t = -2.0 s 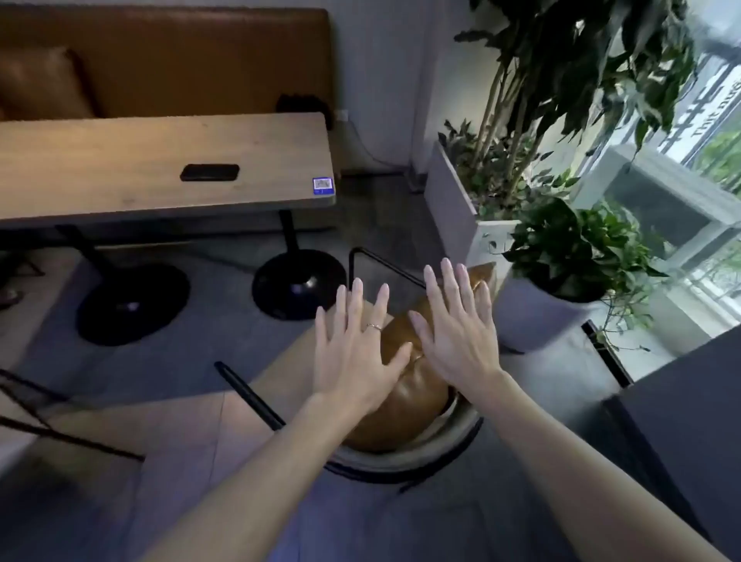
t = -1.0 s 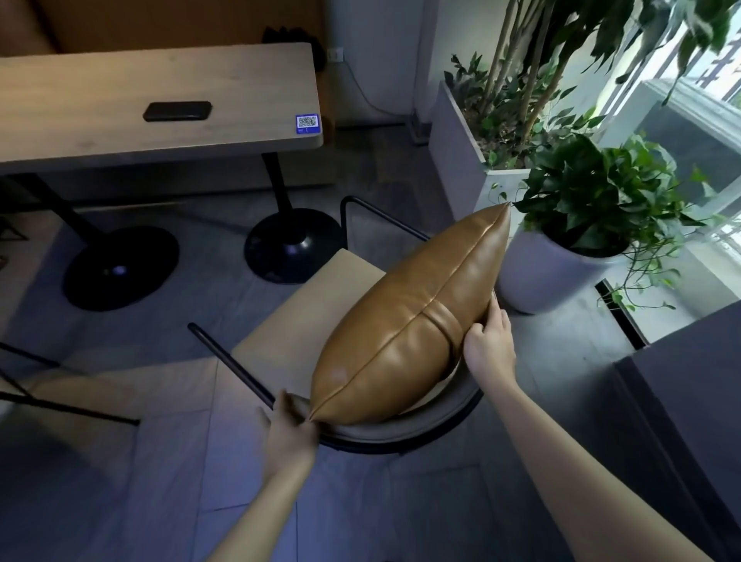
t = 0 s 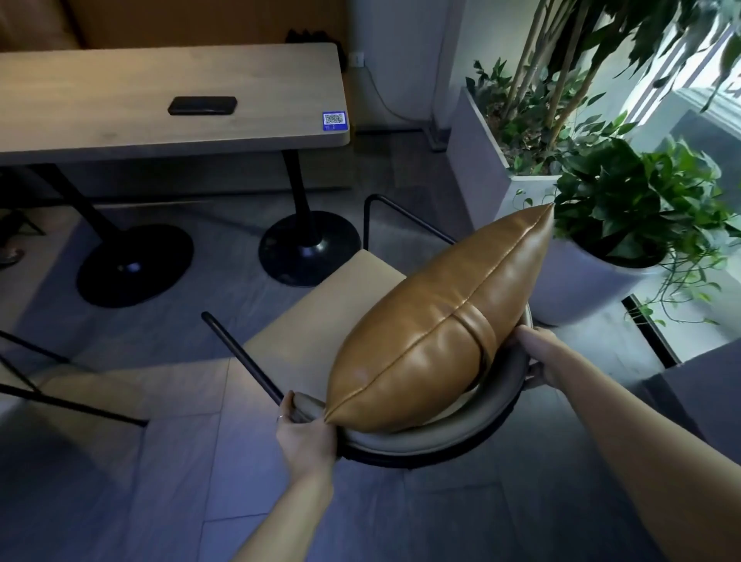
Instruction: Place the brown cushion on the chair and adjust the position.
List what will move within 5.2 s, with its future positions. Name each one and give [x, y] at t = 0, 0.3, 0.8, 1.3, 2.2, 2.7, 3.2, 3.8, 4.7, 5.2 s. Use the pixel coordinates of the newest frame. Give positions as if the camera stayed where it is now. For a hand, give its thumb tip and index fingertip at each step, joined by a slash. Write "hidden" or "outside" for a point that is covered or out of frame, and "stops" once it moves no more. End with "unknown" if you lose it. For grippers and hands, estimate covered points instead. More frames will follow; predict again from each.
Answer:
brown leather cushion: [438, 324] [389, 323] [327, 320] [281, 313] [281, 309] [285, 299] [263, 273] [244, 243] [230, 218] [230, 217]
grey chair with black frame: [376, 371] [354, 372] [317, 373] [284, 369] [285, 365] [290, 353] [274, 328] [259, 300] [246, 276] [249, 277]
left hand: [334, 395]/[294, 387] [270, 381]/[252, 373] [202, 356]/[198, 347] [156, 334]/[151, 328] [227, 376]/[194, 378] [226, 361]/[199, 359] [208, 328]/[173, 317] [195, 294]/[170, 286] [180, 257]/[157, 253] [196, 218]/[125, 170]
right hand: [508, 346]/[511, 343] [465, 356]/[471, 354] [399, 365]/[418, 365] [346, 358]/[373, 359] [363, 343]/[377, 336] [361, 339]/[376, 332] [336, 314]/[362, 309] [314, 285]/[341, 283] [299, 261]/[335, 263] [287, 254]/[338, 258]

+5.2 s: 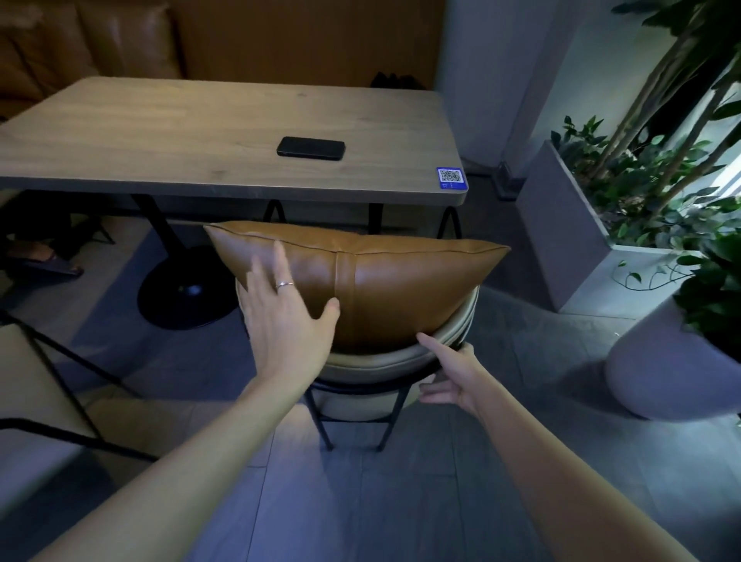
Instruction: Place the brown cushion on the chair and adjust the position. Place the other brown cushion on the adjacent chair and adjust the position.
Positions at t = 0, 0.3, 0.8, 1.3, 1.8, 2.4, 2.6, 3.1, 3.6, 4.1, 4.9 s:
brown leather cushion: [353, 286] [330, 283] [318, 282] [311, 283] [312, 282] [305, 274] [306, 273] [308, 275] [347, 283] [363, 276] [363, 276]
grey chair with black frame: [357, 351] [343, 347] [337, 346] [331, 350] [331, 349] [327, 345] [326, 343] [329, 342] [350, 347] [354, 330] [354, 330]
left hand: [336, 297]/[272, 238] [457, 290]/[437, 210] [469, 291]/[448, 230] [464, 292]/[444, 232] [461, 296]/[442, 235] [460, 291]/[442, 232] [460, 291]/[441, 231] [458, 298]/[443, 231] [369, 288]/[366, 234] unknown
right hand: [411, 336]/[456, 338] [438, 329]/[478, 328] [441, 322]/[473, 314] [436, 325]/[471, 317] [436, 326]/[470, 319] [434, 324]/[469, 314] [434, 323]/[469, 314] [432, 321]/[468, 316] [442, 355]/[438, 359] unknown

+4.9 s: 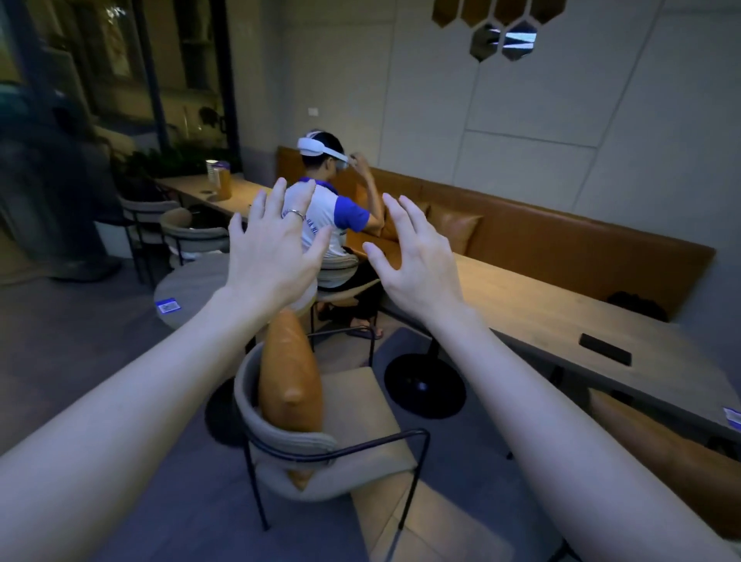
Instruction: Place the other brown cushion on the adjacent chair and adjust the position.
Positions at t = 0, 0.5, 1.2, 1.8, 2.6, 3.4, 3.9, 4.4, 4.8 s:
brown leather cushion: [289, 382] [289, 382] [286, 367] [287, 368] [312, 388] [325, 384] [352, 370] [376, 358] [390, 354]
grey chair with black frame: [328, 429] [328, 429] [328, 429] [328, 429] [318, 441] [333, 444] [357, 426] [379, 412] [392, 407]
left hand: [324, 225]/[306, 180] [317, 242]/[309, 218] [292, 329]/[294, 310] [269, 346]/[273, 315] [270, 357]/[272, 343] [297, 323]/[303, 325] [317, 319]/[320, 320] [337, 313]/[337, 314] [351, 312]/[348, 314]
right hand: [369, 243]/[387, 198] [335, 245]/[350, 224] [286, 341]/[316, 341] [272, 394]/[305, 385] [265, 411]/[284, 451] [291, 412]/[319, 438] [334, 398]/[364, 414] [367, 385]/[388, 391] [389, 380]/[409, 385]

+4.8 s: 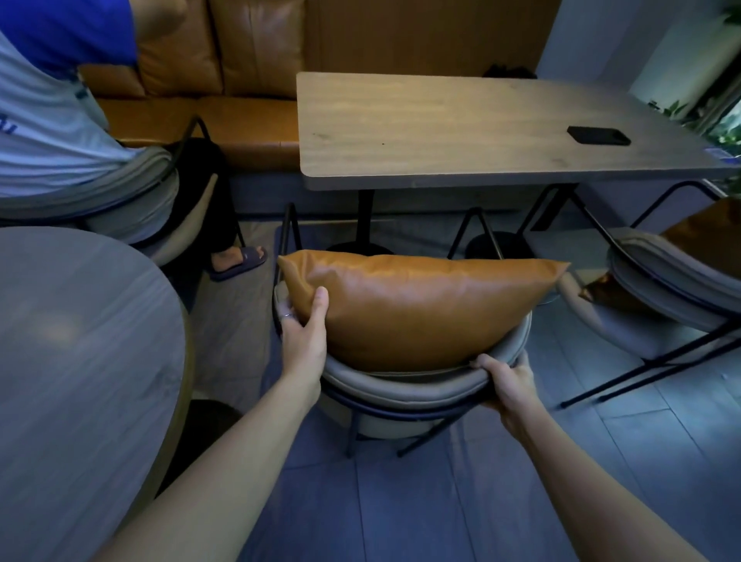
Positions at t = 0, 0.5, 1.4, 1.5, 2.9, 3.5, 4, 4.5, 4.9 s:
brown leather cushion: [419, 309] [431, 302] [446, 298] [454, 299] [457, 283] [455, 285] [457, 285] stops
grey chair with black frame: [405, 357] [415, 353] [431, 350] [435, 351] [440, 340] stops
left hand: [317, 288]/[294, 288] [335, 282]/[307, 281] [344, 286]/[294, 288] [353, 288]/[299, 290] [362, 268]/[316, 278] [360, 273]/[311, 282] [362, 269]/[313, 283] [368, 270]/[318, 284] [368, 271]/[317, 284]
right hand: [471, 361]/[494, 342] [484, 346]/[522, 329] [366, 385]/[365, 356] [372, 386]/[372, 359] [384, 372]/[386, 348] [379, 371]/[376, 339] [376, 367]/[375, 339] [381, 366]/[379, 337] [370, 363]/[381, 335]

